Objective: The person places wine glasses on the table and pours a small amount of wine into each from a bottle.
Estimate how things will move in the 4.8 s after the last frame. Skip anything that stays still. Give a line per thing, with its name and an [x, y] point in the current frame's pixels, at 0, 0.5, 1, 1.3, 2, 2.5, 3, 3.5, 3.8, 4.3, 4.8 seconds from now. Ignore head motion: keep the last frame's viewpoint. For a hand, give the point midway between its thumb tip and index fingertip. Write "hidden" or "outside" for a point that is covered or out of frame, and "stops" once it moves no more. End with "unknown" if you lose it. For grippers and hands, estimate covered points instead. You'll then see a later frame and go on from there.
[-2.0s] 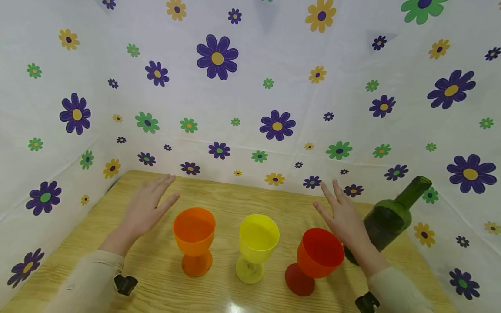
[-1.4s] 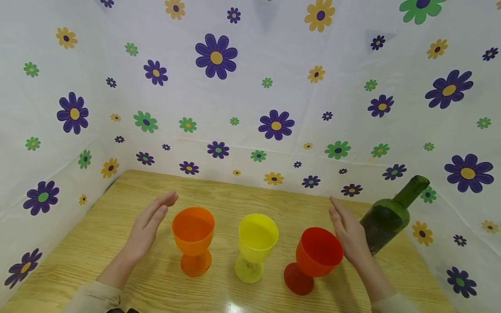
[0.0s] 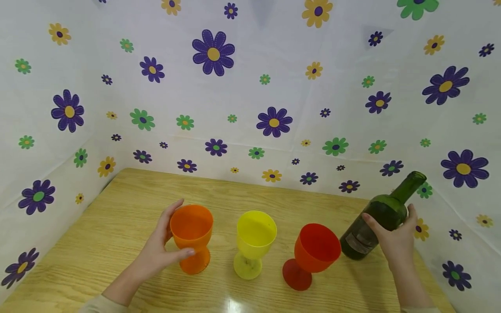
green glass wine bottle: [379, 218] [380, 218] [380, 218] [376, 217] [342, 192] [311, 180] [290, 180] [278, 183] [274, 184] stops
right hand: [389, 207] [382, 210] [381, 210] [377, 209] [337, 186] [308, 178] [285, 178] [270, 182] [264, 185] [259, 187] [256, 190]

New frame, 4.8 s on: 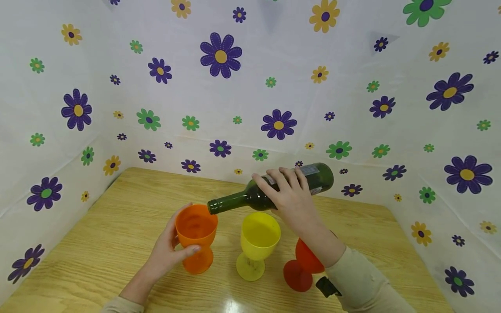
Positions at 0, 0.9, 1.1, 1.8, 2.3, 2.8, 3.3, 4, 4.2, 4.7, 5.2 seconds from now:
green glass wine bottle: [277, 188] [278, 188] [278, 188] [278, 189] [276, 190] [274, 192] [272, 196] [274, 194] [279, 192] [290, 191] [303, 192]

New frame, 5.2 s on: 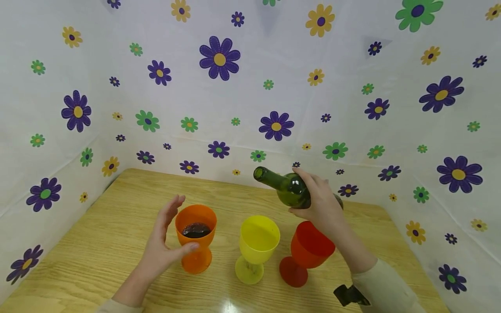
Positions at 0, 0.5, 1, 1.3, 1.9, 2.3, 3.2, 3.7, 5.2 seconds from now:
green glass wine bottle: [301, 192] [314, 195] [322, 197] [324, 197] [326, 199] [328, 197] [329, 196] [330, 195] [325, 200]
left hand: [191, 219] [224, 224] [258, 229] [261, 227] [264, 228] stops
right hand: [292, 189] [305, 193] [311, 195] [313, 198] [311, 202] [311, 202] unknown

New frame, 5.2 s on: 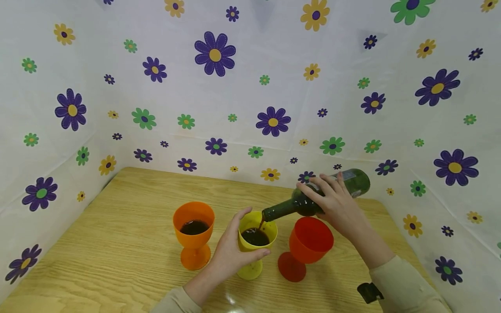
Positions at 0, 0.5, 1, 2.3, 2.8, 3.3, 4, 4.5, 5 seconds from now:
green glass wine bottle: [322, 195] [317, 199] [318, 199] [353, 219] [357, 224] [361, 228] [367, 232] [371, 233] [383, 229]
left hand: [261, 225] [261, 225] [262, 223] [265, 221] [272, 217] [309, 233] [314, 231] stops
right hand: [305, 199] [303, 200] [308, 199] [346, 214] [349, 220] [353, 224] [357, 227] [359, 228] [367, 225]

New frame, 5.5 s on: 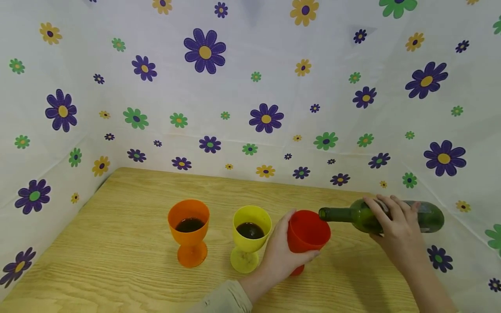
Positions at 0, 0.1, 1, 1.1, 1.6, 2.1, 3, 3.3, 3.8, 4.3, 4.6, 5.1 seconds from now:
green glass wine bottle: [384, 217] [386, 216] [394, 212] [395, 211] [397, 210] [399, 209] [403, 207] [404, 207] [408, 206] [412, 204] [413, 202] [414, 200]
right hand: [365, 216] [366, 216] [368, 213] [368, 213] [369, 212] [369, 212] [373, 208] [374, 208] [378, 207] [379, 205] [378, 207] [375, 205]

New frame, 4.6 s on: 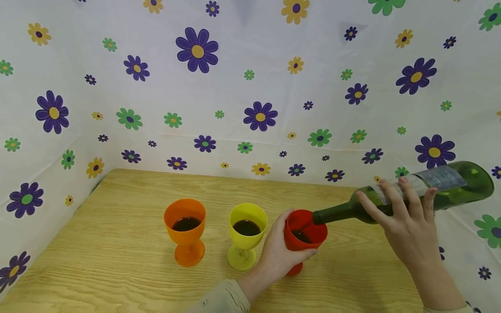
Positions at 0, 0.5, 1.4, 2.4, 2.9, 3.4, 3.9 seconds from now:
green glass wine bottle: [404, 196] [404, 193] [404, 201] [359, 225] [356, 214] [358, 207] [361, 207]
right hand: [370, 201] [367, 200] [361, 204] [349, 219] [354, 202] [360, 196] [363, 196]

